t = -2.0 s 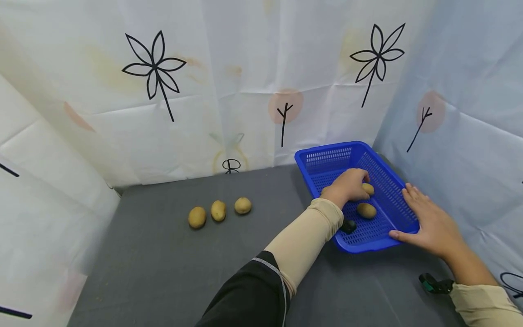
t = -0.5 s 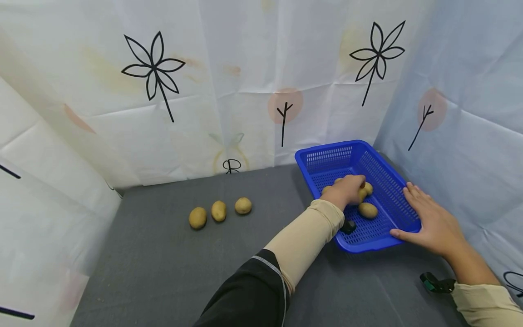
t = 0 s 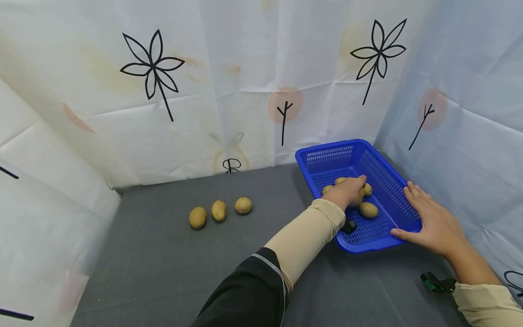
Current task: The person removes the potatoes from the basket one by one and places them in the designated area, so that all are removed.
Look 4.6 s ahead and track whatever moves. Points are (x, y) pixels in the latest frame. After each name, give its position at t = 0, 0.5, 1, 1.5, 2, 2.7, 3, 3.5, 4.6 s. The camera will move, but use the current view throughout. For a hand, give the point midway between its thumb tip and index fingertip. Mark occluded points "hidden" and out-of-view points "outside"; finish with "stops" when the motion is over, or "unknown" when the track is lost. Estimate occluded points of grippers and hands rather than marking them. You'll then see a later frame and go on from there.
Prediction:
small yellow potato: (361, 193) (365, 182) (349, 163) (305, 171) (248, 186) (178, 203) (171, 212) (173, 216) hidden
left hand: (368, 185) (369, 184) (355, 164) (311, 171) (251, 185) (180, 203) (172, 210) (174, 215) (215, 193)

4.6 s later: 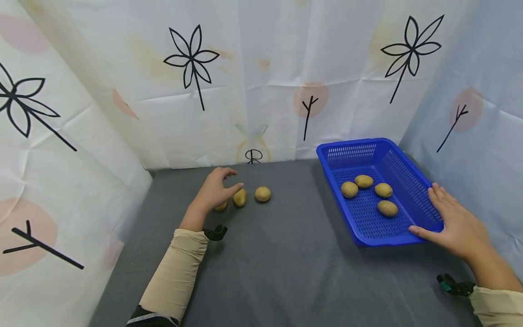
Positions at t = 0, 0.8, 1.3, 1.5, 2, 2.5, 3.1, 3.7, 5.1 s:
plump yellow-brown potato: (349, 190) (349, 190) (349, 190) (349, 190) hidden hidden hidden hidden (305, 191)
left hand: (239, 180) (334, 176) (359, 183) (362, 187) (360, 189) (355, 190) (353, 190) (354, 189) (308, 191)

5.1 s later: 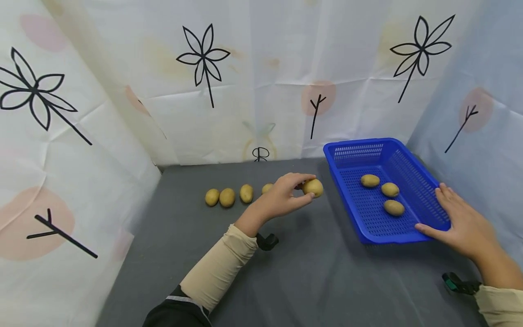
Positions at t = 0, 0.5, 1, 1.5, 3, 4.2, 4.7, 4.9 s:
plump yellow-brown potato: (313, 188) (268, 206) (232, 213) (215, 218) (209, 217) stops
left hand: (315, 188) (270, 205) (232, 213) (215, 218) (227, 215) (346, 200) (397, 182) (408, 172)

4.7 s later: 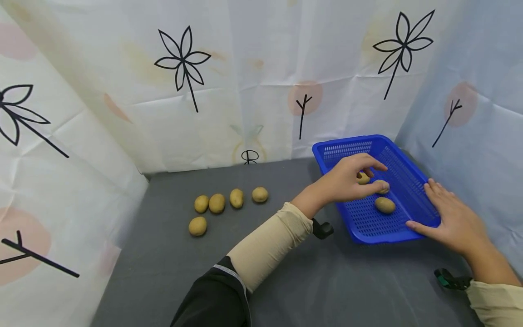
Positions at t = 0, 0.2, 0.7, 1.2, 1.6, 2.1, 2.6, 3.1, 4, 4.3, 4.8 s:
oval brownish potato: (385, 205) (385, 205) (385, 205) (385, 205) (385, 205) (385, 205) (388, 206) (392, 202) (350, 188) (317, 199) (251, 212)
left hand: (387, 180) (397, 169) (408, 167) (410, 176) (403, 185) (399, 195) (394, 206) (397, 202) (355, 189) (320, 200) (256, 212)

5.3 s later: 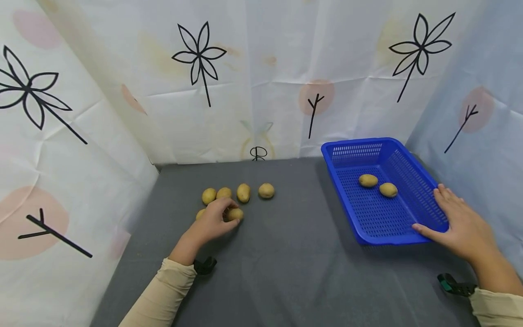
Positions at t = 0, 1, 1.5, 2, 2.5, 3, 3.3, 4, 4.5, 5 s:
left hand: (238, 216) (232, 219) (229, 222) (231, 220) (229, 221) (231, 219) (239, 214) (295, 194) (341, 184) (389, 179)

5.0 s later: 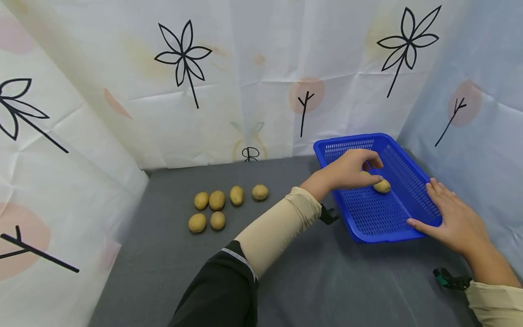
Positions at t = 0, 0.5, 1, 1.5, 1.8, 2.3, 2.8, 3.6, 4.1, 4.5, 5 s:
oval yellow potato: (382, 186) (382, 186) (383, 186) (384, 185) (385, 185) (384, 187) (384, 192) (402, 192) (369, 186) (328, 196) (282, 206)
left hand: (382, 176) (406, 166) (401, 173) (390, 182) (384, 184) (387, 186) (385, 192) (407, 194) (375, 190) (334, 200) (287, 211)

